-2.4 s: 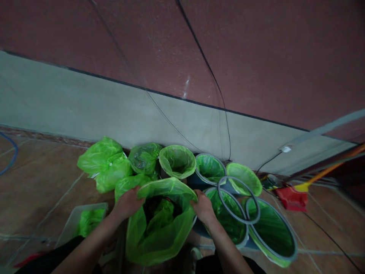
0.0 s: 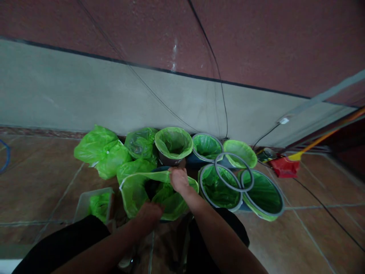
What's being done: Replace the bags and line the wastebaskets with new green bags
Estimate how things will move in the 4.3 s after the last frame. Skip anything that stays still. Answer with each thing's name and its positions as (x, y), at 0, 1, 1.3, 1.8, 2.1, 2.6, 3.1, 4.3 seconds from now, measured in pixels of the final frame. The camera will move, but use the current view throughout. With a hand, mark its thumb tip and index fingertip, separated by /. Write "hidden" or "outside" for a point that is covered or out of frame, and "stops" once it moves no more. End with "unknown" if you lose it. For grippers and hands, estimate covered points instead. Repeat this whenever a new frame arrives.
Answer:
filled green drawstring bag: (157, 196) (166, 191) (164, 190) (159, 202) (158, 207) (166, 201) (162, 200) (159, 202)
right hand: (171, 174)/(168, 174) (196, 187)/(195, 182) (201, 184)/(198, 184) (184, 166)/(184, 158) (161, 175)/(161, 175) (183, 159)/(181, 161) (185, 194)/(193, 199) (175, 174)/(176, 186)

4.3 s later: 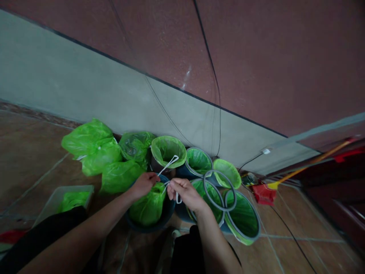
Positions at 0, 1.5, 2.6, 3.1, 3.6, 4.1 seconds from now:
left hand: (159, 178)/(160, 184) (158, 193)/(164, 195) (156, 182)/(156, 186) (160, 187)/(160, 191) (154, 185)/(156, 190) (161, 178)/(158, 187)
right hand: (170, 181)/(168, 193) (165, 187)/(159, 188) (175, 175)/(172, 179) (165, 190)/(161, 176) (169, 187)/(166, 191) (166, 183)/(164, 187)

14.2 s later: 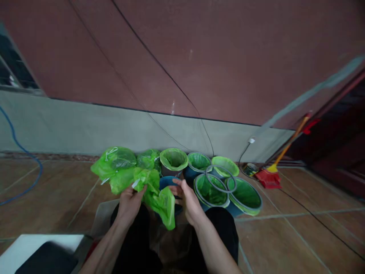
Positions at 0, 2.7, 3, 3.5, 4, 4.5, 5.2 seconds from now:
new green drawstring bag: (153, 193) (143, 220) (144, 224) (136, 236) (130, 227) (123, 217) (153, 179)
left hand: (149, 185)/(146, 185) (95, 217)/(79, 206) (118, 248)/(133, 225) (88, 211)/(88, 200) unknown
right hand: (178, 183)/(171, 181) (179, 257)/(172, 254) (154, 272)/(146, 273) outside (158, 198)/(161, 174) (176, 145)/(180, 149) (211, 125)/(210, 129)

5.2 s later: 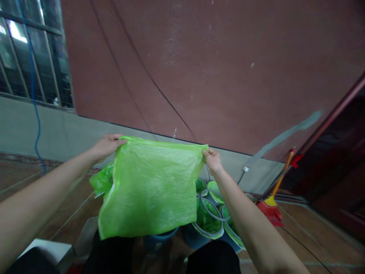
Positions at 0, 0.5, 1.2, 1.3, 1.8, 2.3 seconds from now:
new green drawstring bag: (153, 186) (149, 189) (152, 214) (152, 214) (155, 212) (155, 215)
left hand: (129, 141)/(131, 144) (153, 144)/(146, 147) (177, 155)/(175, 162) (177, 155)/(177, 163) (173, 159)/(175, 162) (164, 189)/(165, 171)
right hand: (202, 149)/(201, 152) (193, 157)/(195, 152) (163, 178)/(166, 183) (167, 178)/(168, 185) (158, 189)/(165, 186) (178, 190)/(177, 191)

